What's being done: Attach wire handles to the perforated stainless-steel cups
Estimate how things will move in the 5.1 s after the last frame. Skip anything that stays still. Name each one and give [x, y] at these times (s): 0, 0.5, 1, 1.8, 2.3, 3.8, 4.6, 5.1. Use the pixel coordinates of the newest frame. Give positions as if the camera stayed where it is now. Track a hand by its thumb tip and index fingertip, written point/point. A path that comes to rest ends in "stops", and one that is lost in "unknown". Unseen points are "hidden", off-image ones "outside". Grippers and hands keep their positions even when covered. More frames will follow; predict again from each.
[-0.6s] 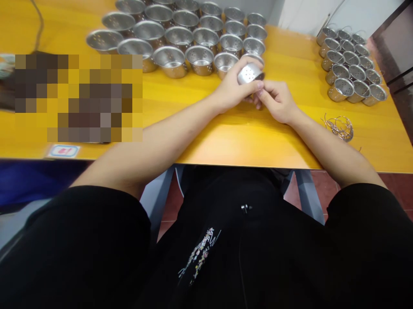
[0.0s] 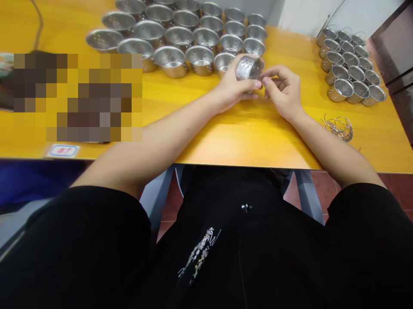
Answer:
right hand: [262, 76]/[261, 81] [251, 85]/[255, 92] [261, 79]/[259, 81] [259, 78]/[262, 83] [259, 82]/[257, 85] [260, 79]/[261, 84] [252, 87]/[253, 93] [263, 79]/[260, 81]

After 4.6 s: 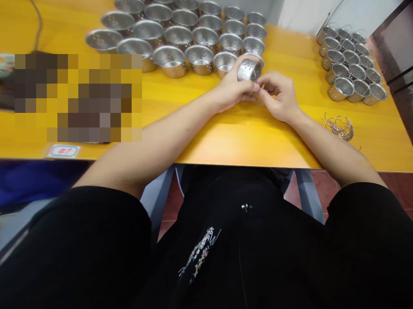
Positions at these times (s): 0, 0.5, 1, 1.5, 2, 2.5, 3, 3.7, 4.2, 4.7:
right hand: [251, 87]/[253, 92] [263, 78]/[260, 80] [261, 81]/[258, 83] [260, 83]/[256, 83] [254, 89]/[252, 92] [261, 81]/[257, 82] [261, 82]/[258, 83] [252, 87]/[254, 93] [260, 80]/[257, 82] [250, 88]/[255, 95]

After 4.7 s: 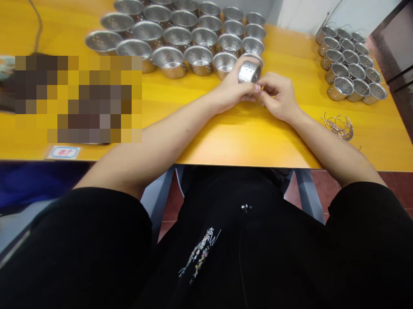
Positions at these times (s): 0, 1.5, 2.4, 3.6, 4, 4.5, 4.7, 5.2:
perforated steel cup with wire handle: [249, 74] [270, 73] [294, 72] [311, 32] stops
perforated steel cup: hidden [251, 65] [251, 65] [251, 65] [251, 65] [261, 69] [261, 79] [264, 91]
left hand: [260, 90]/[257, 65] [264, 94]/[260, 64] [262, 95]/[261, 72] [264, 111]/[265, 98] [262, 114]/[266, 105] [269, 104]/[267, 95] [264, 98]/[272, 64] [259, 114]/[270, 76]
right hand: [250, 88]/[254, 95] [269, 58]/[276, 70] [279, 72]/[290, 89] [276, 85]/[277, 79] [257, 95]/[253, 72] [261, 94]/[263, 95] [262, 93]/[262, 98] [263, 98]/[266, 99]

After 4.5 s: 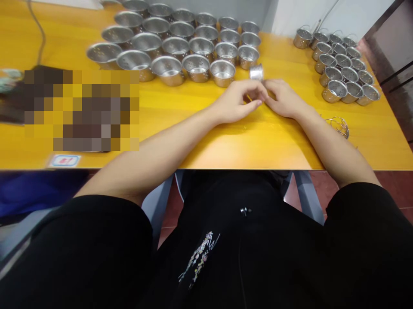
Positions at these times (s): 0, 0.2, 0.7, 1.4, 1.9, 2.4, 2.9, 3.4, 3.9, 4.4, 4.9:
perforated steel cup: [257, 74] [256, 84] [260, 95] [263, 97] [260, 94] [260, 92] [262, 91] [257, 88] [257, 89] [260, 96] [260, 96]
left hand: [265, 108]/[264, 99] [261, 102]/[267, 69] [256, 118]/[266, 81] [256, 121]/[263, 86] [260, 119]/[273, 66] [254, 118]/[262, 76] [254, 118]/[262, 78] [256, 115]/[266, 54] [257, 106]/[261, 76] [250, 93]/[255, 47] [257, 76]/[252, 56]
right hand: [258, 98]/[260, 99] [259, 97]/[259, 101] [260, 102]/[262, 103] [261, 104]/[263, 103] [261, 103]/[265, 102] [262, 103]/[265, 100] [262, 106]/[266, 100] [262, 92]/[266, 80] [261, 91]/[265, 82] [293, 53]/[283, 70] [287, 61]/[278, 77]

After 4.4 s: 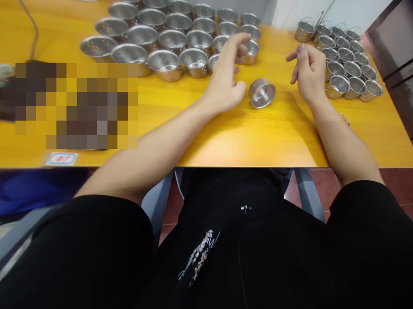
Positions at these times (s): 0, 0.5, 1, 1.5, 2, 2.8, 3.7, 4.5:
curved wire handle: hidden hidden hidden hidden [315, 116] [285, 79] [271, 70] [277, 69]
left hand: [250, 89]/[255, 41] [258, 71]/[252, 49] [256, 98]/[263, 76] [259, 94]/[261, 70] [265, 88]/[262, 66] [275, 84]/[260, 98] [268, 84]/[260, 89] [266, 86]/[262, 89]
right hand: [295, 47]/[284, 65] [288, 56]/[279, 72] [307, 80]/[304, 83] [324, 112]/[322, 108] [317, 116]/[311, 106] [250, 101]/[249, 79] [273, 61]/[279, 62] [276, 64]/[281, 68]

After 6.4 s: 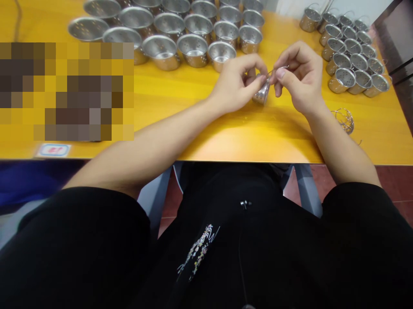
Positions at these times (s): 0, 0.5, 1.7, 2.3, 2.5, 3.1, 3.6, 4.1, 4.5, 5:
perforated steel cup: [261, 91] [263, 83] [263, 85] stops
curved wire handle: [277, 69] [276, 68] [276, 71] [272, 77] [272, 77] [271, 78] [268, 79] [264, 81] stops
left hand: [266, 82]/[264, 82] [267, 95]/[270, 76] [259, 105]/[267, 75] [259, 104]/[267, 74] [260, 105]/[266, 74] [259, 103]/[266, 75] [264, 101]/[270, 76] [266, 97]/[267, 76] [269, 94]/[267, 76] [263, 94]/[270, 72]
right hand: [271, 66]/[281, 72] [268, 68]/[277, 69] [269, 70]/[284, 68] [276, 79]/[273, 79] [273, 77]/[269, 78] [270, 78]/[268, 83] [276, 82]/[266, 86] [270, 82]/[259, 85] [268, 82]/[261, 85] [271, 84]/[259, 83]

